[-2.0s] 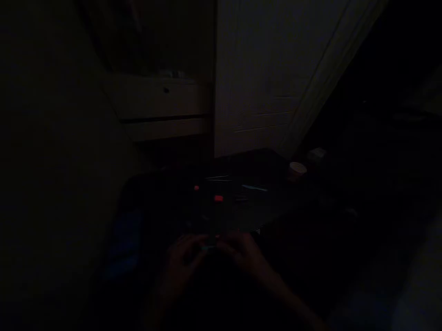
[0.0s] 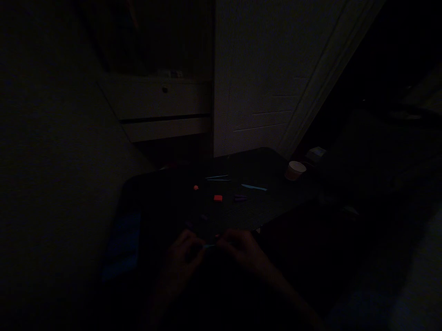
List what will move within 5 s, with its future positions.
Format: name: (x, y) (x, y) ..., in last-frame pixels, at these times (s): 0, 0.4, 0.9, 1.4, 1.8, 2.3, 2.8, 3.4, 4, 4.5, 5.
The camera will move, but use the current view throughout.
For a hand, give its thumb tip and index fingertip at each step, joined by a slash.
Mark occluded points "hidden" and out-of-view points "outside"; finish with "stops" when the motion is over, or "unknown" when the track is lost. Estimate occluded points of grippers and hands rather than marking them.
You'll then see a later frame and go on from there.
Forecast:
right hand: (217, 241)/(217, 245) (216, 242)/(214, 243) (216, 243)/(214, 244) (216, 247)/(211, 252) (219, 246)/(214, 251) (223, 239)/(219, 243) (219, 243)/(215, 245) (219, 243)/(214, 245) (222, 242)/(219, 250) (218, 238)/(215, 243) (218, 241)/(214, 245)

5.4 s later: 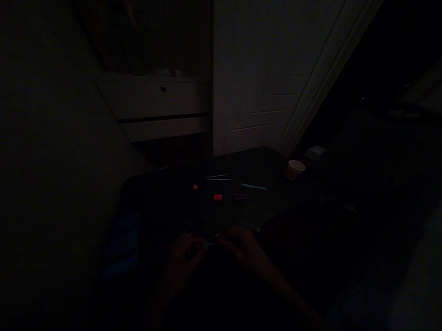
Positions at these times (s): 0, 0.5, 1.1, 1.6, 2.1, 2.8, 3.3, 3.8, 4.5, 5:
light blue sculpting tool: (212, 244) (213, 243) (217, 240) (214, 250) (211, 267) (212, 280) (212, 281) (213, 282) (217, 283) (218, 284)
small orange clay piece: (204, 246) (204, 246) (205, 244) (191, 248) (190, 269) (192, 275) (194, 283) (197, 281) (202, 291) (200, 300)
left hand: (206, 246)/(206, 247) (206, 245)/(206, 247) (205, 244)/(206, 246) (191, 245)/(191, 242) (188, 263)/(187, 267) (193, 272)/(195, 272) (179, 277)/(176, 262) (184, 279)/(183, 266) (190, 282)/(188, 288) (191, 274)/(187, 245)
right hand: (218, 241)/(214, 246) (217, 243)/(213, 249) (225, 238)/(219, 243) (220, 247)/(218, 253) (220, 270)/(218, 269) (221, 290)/(220, 272) unknown

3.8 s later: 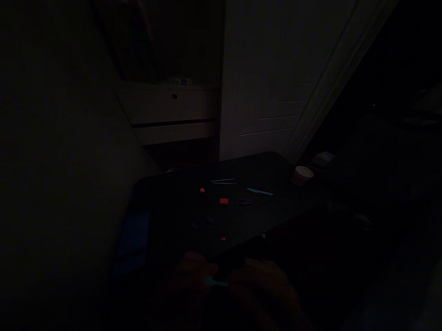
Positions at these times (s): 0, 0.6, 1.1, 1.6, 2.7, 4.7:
light blue sculpting tool: (222, 284) (226, 285) (227, 287) (227, 288) (231, 287) (251, 287)
small orange clay piece: (204, 283) (210, 292) (210, 300) (210, 293) (213, 285) hidden
left hand: (192, 280)/(191, 267) (199, 283)/(196, 289) (202, 274)/(197, 245) (204, 274)/(199, 244) (202, 284)/(197, 257) unknown

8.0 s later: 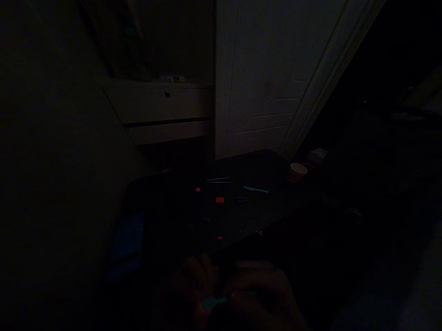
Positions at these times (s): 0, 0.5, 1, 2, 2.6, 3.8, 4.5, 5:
light blue sculpting tool: (221, 301) (225, 316) (223, 311) (222, 301) (224, 313) (210, 244) stops
small orange clay piece: (202, 310) (203, 315) (205, 321) (203, 309) (206, 321) (201, 244) stops
right hand: (227, 302)/(222, 295) (235, 311)/(225, 312) (237, 310)/(223, 315) (233, 304)/(225, 306) (235, 314)/(225, 323) (214, 243)/(210, 250) (215, 243)/(209, 250) (216, 246)/(207, 247)

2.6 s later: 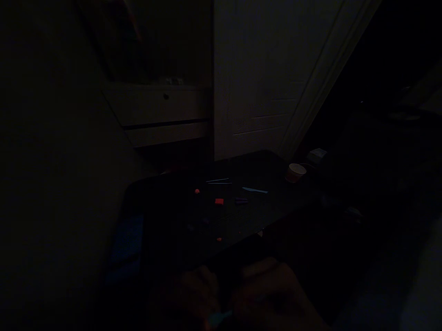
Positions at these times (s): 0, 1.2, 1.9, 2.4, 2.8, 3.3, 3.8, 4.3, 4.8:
light blue sculpting tool: (224, 315) (210, 246) (210, 245) (211, 245) (207, 251) (205, 251) (203, 251) stops
small orange clay piece: (207, 324) (201, 246) (202, 245) (200, 248) (196, 251) (196, 252) stops
left hand: (199, 272)/(200, 249) (201, 249)/(202, 248) (202, 247)/(203, 247) (200, 251)/(200, 247) (199, 251)/(198, 248) (197, 252)/(198, 252) stops
right hand: (235, 316)/(225, 325) (214, 245)/(210, 252) (215, 245)/(209, 252) (216, 248)/(208, 249) (214, 250)/(210, 254) (212, 250)/(208, 251) (211, 251)/(205, 253) (213, 250)/(207, 252) (210, 251)/(203, 254)

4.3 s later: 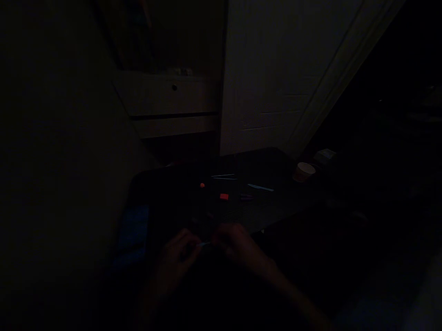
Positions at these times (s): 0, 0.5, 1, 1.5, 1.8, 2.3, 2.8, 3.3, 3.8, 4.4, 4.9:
left hand: (201, 244)/(201, 248) (199, 245)/(201, 248) (201, 244)/(200, 248) (198, 246)/(200, 241) (199, 247)/(200, 239) (200, 248)/(202, 238) (199, 248)/(200, 243) (200, 247)/(200, 238) (198, 252)/(202, 249) (200, 251)/(203, 253) (202, 250)/(203, 254)

